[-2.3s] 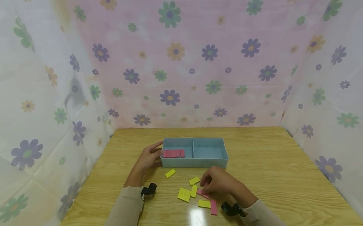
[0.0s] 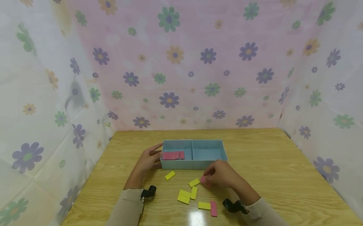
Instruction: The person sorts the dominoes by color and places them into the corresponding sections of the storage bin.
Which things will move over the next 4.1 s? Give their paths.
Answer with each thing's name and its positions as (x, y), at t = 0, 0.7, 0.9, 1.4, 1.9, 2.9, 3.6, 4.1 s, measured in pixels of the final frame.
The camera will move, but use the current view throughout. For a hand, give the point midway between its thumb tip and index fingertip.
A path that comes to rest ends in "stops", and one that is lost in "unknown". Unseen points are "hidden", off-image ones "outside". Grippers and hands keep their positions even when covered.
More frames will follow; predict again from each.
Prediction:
pink domino: (204, 181) (202, 163) (198, 158) (193, 151) (191, 148) (190, 149) (188, 156) (189, 156)
right hand: (208, 180) (204, 161) (201, 156) (196, 148) (194, 146) (192, 146) (189, 141) (179, 139)

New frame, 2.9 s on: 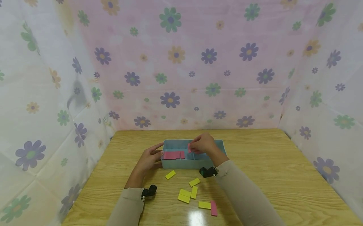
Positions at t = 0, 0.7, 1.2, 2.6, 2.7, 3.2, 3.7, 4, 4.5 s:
pink domino: (191, 148) (189, 156) (189, 156) (185, 155) stops
right hand: (193, 146) (189, 141) (180, 139) (180, 141) (180, 141) (180, 141) (189, 144) (201, 158) (219, 185)

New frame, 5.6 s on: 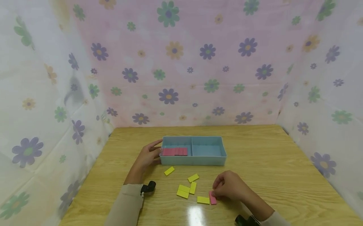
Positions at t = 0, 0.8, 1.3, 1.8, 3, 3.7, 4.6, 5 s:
pink domino: (213, 198) (211, 187) (209, 187) (207, 187) (195, 162) (188, 147) (190, 145) (191, 145)
right hand: (216, 193) (214, 182) (212, 188) (210, 186) (199, 159) (191, 145) (194, 143) (194, 143)

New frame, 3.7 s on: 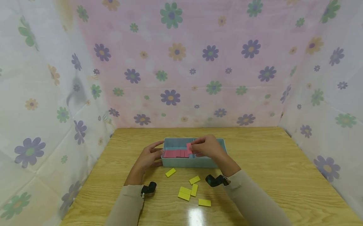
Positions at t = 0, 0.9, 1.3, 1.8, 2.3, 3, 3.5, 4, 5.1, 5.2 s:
right hand: (193, 146) (195, 144) (196, 144) (196, 144) (195, 142) (182, 132) (177, 135) (176, 136) (190, 134) (199, 133)

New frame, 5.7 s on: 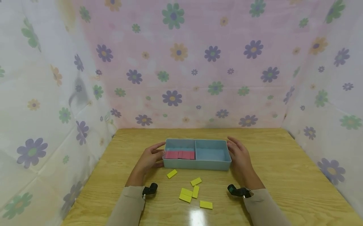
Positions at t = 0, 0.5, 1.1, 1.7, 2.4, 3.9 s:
yellow domino: (172, 173) (172, 173) (172, 173) (172, 173) (174, 172) (187, 168)
left hand: (168, 148) (168, 147) (165, 149) (171, 173) (179, 174) (192, 169)

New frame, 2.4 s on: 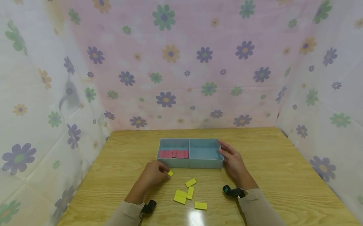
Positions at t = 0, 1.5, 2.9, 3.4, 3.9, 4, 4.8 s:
yellow domino: (169, 173) (181, 170) (205, 149) (212, 149) (215, 148) stops
left hand: (173, 175) (186, 170) (208, 148) (215, 149) (219, 148) stops

